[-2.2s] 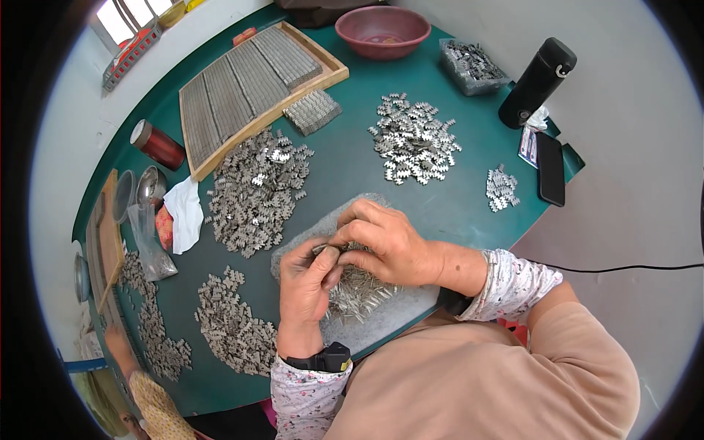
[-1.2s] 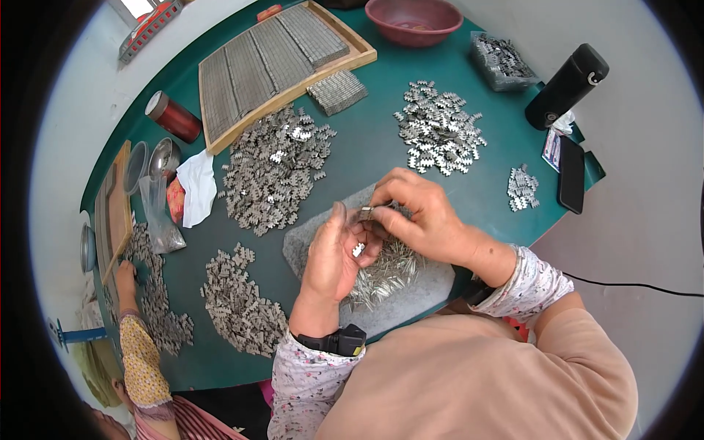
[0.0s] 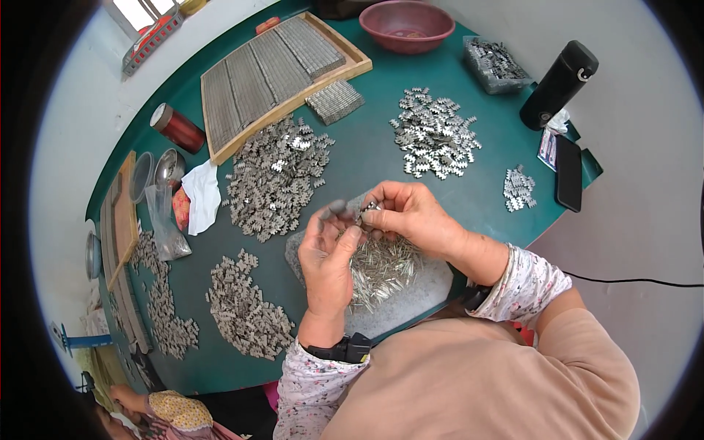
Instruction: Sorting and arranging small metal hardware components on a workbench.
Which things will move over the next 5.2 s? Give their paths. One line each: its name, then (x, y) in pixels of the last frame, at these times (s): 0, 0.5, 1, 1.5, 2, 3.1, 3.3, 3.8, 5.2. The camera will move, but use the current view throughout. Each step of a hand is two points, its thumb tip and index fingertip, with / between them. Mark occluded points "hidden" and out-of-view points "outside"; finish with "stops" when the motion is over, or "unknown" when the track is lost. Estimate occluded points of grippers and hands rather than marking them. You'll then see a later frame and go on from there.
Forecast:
metal watch band segment: (364, 216) (345, 225) (353, 228) (355, 227) (360, 224) (332, 215) (331, 216) (331, 217) (340, 225)
left hand: (343, 224)/(341, 201) (341, 225)/(345, 220) (355, 235)/(355, 223) (355, 236)/(350, 219) (354, 232)/(354, 221) (325, 222)/(329, 219) (325, 222)/(328, 219) (325, 223)/(328, 219) (342, 230)/(344, 225)
right hand: (363, 220)/(360, 214) (370, 216)/(361, 206) (370, 230)/(368, 221) (369, 230)/(365, 219) (368, 231)/(365, 219) (383, 219)/(383, 213) (378, 223)/(377, 213) (391, 217)/(389, 211) (359, 218)/(349, 209)

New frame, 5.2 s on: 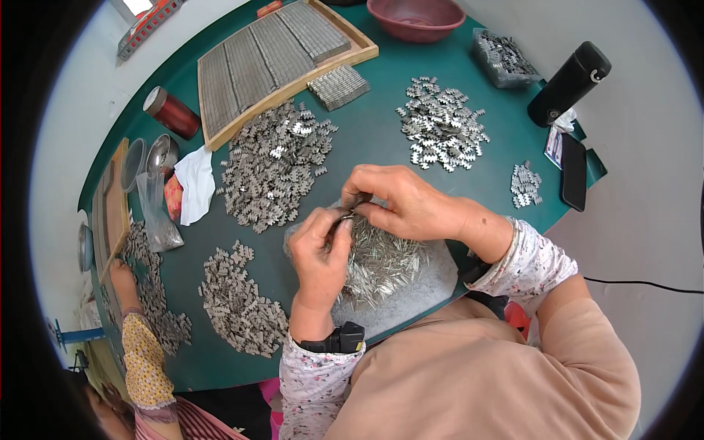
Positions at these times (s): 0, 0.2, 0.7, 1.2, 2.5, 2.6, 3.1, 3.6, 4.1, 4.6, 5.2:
metal watch band segment: (343, 217) (345, 219) (347, 227) (351, 225) (359, 212) (361, 210) (359, 209) (366, 211) (362, 216) (342, 206) (336, 209)
left hand: (344, 221)/(347, 217) (346, 224)/(348, 218) (352, 227)/(352, 223) (344, 223)/(350, 218) (350, 220)/(356, 217) (352, 218)/(357, 214) (358, 213)/(363, 210) (359, 211)/(364, 209) (365, 211)/(370, 220) (346, 204)/(352, 205) (348, 208)/(351, 203)
right hand: (364, 209)/(354, 199) (361, 210)/(353, 198) (364, 224)/(357, 217) (362, 238)/(345, 208) (368, 228)/(354, 203) (369, 223)/(355, 200) (377, 214)/(362, 197) (383, 224)/(368, 201) (404, 209)/(397, 187) (411, 164)/(419, 156) (403, 191)/(403, 186)

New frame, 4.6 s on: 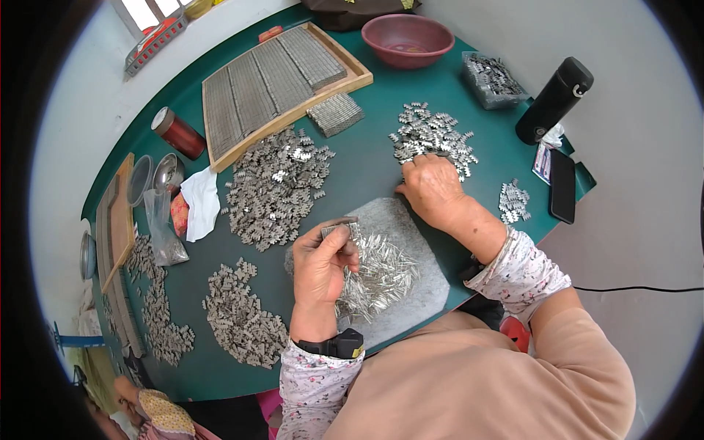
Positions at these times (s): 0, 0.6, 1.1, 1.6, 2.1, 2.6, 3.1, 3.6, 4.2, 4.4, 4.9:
left hand: (342, 225)/(348, 226) (344, 229)/(347, 224) (344, 227)/(348, 227) (333, 225)/(341, 229) (332, 225)/(339, 227) (333, 225)/(339, 226) (316, 220)/(340, 224) (317, 219)/(343, 224) (315, 218)/(345, 223) (310, 218)/(345, 221) (346, 229)/(350, 225)
right hand: (403, 187)/(411, 179) (395, 212)/(396, 207) (395, 214)/(394, 208) (421, 168)/(416, 161) (425, 198)/(417, 189) (440, 203)/(432, 195) (445, 199)/(442, 190) (414, 189)/(415, 184) (414, 189)/(410, 182) (415, 195)/(414, 191) (405, 194)/(398, 182)

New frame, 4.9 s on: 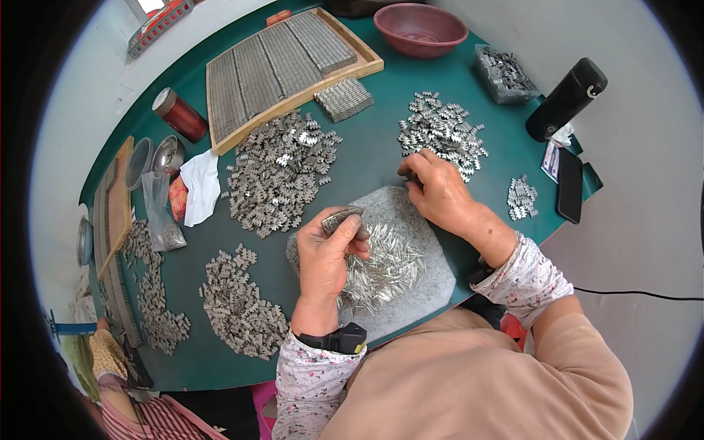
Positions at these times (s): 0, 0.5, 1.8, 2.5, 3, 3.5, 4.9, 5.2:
metal watch band segment: (341, 217) (346, 220) (347, 230) (350, 234) (350, 234) (340, 232) (335, 226) (324, 223)
left hand: (353, 216)/(357, 212) (361, 219)/(365, 215) (360, 230)/(365, 227) (366, 234)/(371, 230) (361, 237)/(363, 237) (356, 231)/(362, 229) (352, 223)/(356, 220) (336, 219)/(344, 218)
right hand: (414, 183)/(407, 171) (376, 217)/(367, 203) (388, 219)/(385, 211) (381, 223)/(373, 214) (372, 237)/(369, 225) (371, 244)/(366, 226) (368, 219)/(370, 211) (395, 199)/(392, 194)

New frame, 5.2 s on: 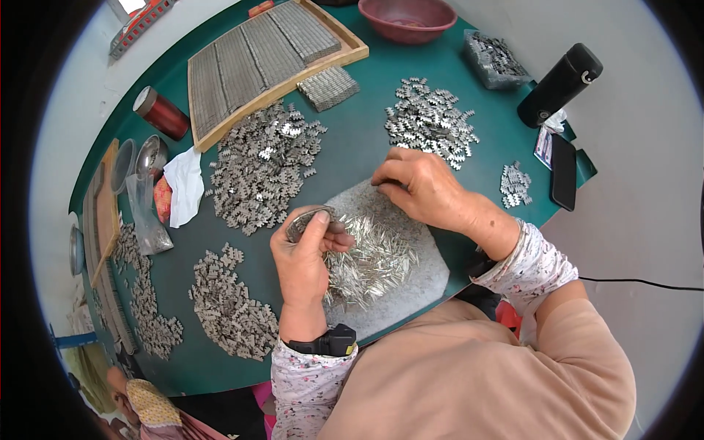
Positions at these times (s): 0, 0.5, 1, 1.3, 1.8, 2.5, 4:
metal watch band segment: (309, 218) (322, 219) (337, 224) (340, 226) (333, 228) (323, 230) (317, 223)
left hand: (322, 214)/(330, 212) (334, 215)/(339, 213) (354, 223)/(359, 221) (356, 227)/(359, 224) (351, 230)/(357, 225) (343, 226)/(347, 228) (340, 220)/(341, 215)
right hand: (383, 190)/(380, 185) (386, 214)/(381, 206) (371, 214)/(362, 204) (370, 217)/(363, 209) (362, 232)/(360, 214) (367, 221)/(360, 201) (382, 200)/(379, 192)

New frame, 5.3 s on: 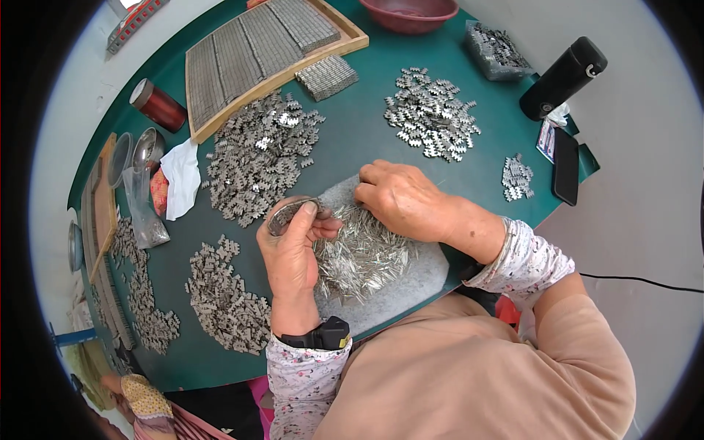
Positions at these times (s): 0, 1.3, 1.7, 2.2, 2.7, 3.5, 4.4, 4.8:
metal watch band segment: (294, 209) (325, 215) (325, 216) (331, 220) (315, 216) (317, 207) (301, 222) (295, 221)
left hand: (310, 204)/(313, 200) (345, 217)/(347, 210) (347, 218)/(349, 211) (343, 219)/(345, 215) (336, 215)/(340, 210) (327, 210)/(338, 203) (314, 208)/(323, 203) (314, 210)/(313, 202)
right hand: (372, 205)/(373, 200) (359, 200)/(352, 192) (359, 200)/(354, 192) (361, 208)/(352, 197) (353, 234)/(348, 209) (352, 204)/(345, 186) (436, 199)/(432, 181) (514, 204)/(518, 194)

